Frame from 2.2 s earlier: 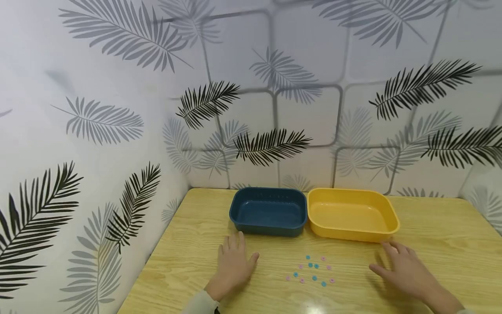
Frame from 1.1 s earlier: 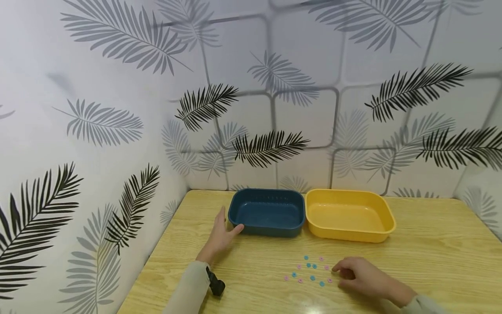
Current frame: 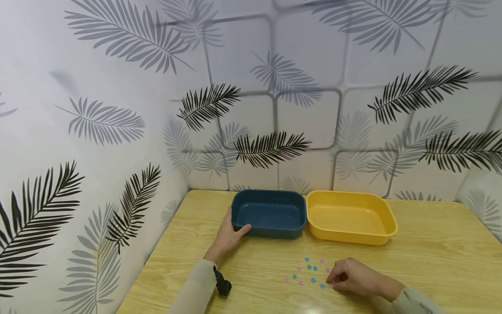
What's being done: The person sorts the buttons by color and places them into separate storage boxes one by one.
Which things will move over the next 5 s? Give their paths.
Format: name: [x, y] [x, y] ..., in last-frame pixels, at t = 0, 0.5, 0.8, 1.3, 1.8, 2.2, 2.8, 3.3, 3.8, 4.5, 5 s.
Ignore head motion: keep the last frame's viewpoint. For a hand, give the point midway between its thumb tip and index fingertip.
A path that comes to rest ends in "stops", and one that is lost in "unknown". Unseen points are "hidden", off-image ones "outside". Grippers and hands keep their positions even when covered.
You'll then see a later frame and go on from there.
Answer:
small pink button: [330, 283] [331, 283] [331, 283] [336, 282] [333, 260] [326, 246] [314, 231] [304, 222] [298, 218] [295, 218] [293, 214]
right hand: [324, 275] [325, 273] [326, 273] [332, 269] [327, 251] [320, 238] [309, 226] [301, 217] [295, 213] [292, 213] [291, 209]

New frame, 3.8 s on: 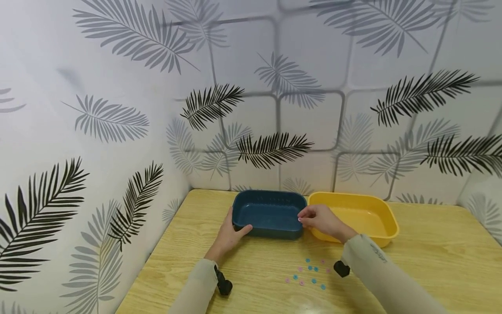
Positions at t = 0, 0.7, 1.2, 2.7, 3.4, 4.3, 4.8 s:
right hand: [297, 214] [294, 213] [293, 210] [310, 220] [324, 249] [321, 261] [321, 261]

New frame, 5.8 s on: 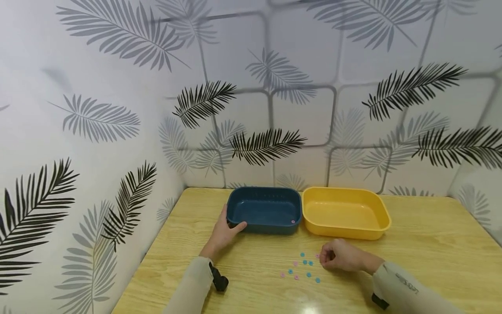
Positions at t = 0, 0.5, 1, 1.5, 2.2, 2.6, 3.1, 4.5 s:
small pink button: [322, 264] [322, 263] [320, 245] [314, 230] [303, 216] [297, 213] [291, 212] [289, 221]
right hand: [318, 256] [319, 251] [315, 237] [309, 226] [299, 212] [294, 209] [289, 207] [288, 202]

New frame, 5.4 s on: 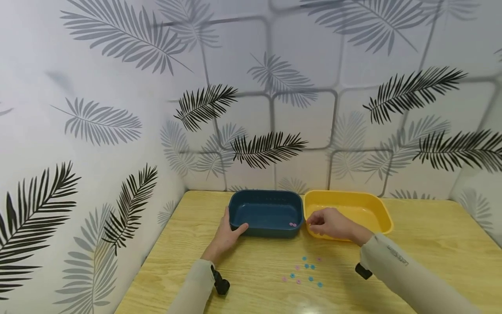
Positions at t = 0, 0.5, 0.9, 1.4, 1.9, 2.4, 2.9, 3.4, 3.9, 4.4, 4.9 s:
small pink button: [319, 260] [319, 260] [319, 260] [319, 260] [319, 260] [319, 260] [318, 260] [319, 261] [313, 247] [303, 235] [294, 220]
right hand: [305, 222] [313, 237] [314, 250] [314, 256] [313, 253] [312, 251] [312, 251] [314, 251] [309, 240] [299, 228] [292, 215]

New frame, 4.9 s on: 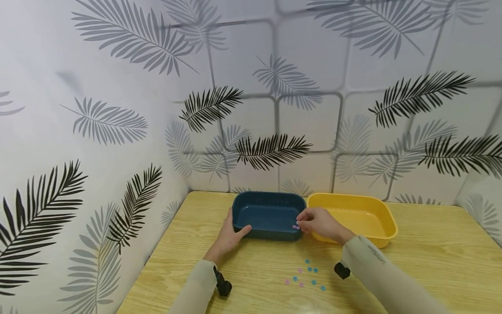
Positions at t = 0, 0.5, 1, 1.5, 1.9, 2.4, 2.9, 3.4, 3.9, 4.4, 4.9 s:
small pink button: [298, 222] [296, 217] [297, 213] [297, 210] [296, 215] [298, 224] stops
right hand: [296, 217] [293, 213] [294, 209] [294, 206] [294, 204] [299, 211] [300, 235] [300, 265] [296, 273] stops

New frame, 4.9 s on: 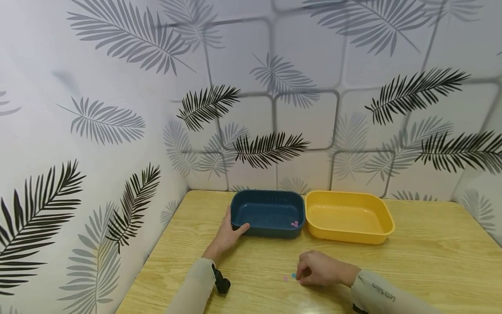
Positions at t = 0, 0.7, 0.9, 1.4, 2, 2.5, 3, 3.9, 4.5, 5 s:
small pink button: [299, 281] [299, 281] [298, 278] [299, 259] [298, 243] [296, 233] [295, 226] [290, 221] [289, 218] [288, 214]
right hand: [295, 272] [297, 271] [296, 267] [296, 251] [294, 237] [293, 229] [292, 221] [288, 216] [286, 214] [286, 209]

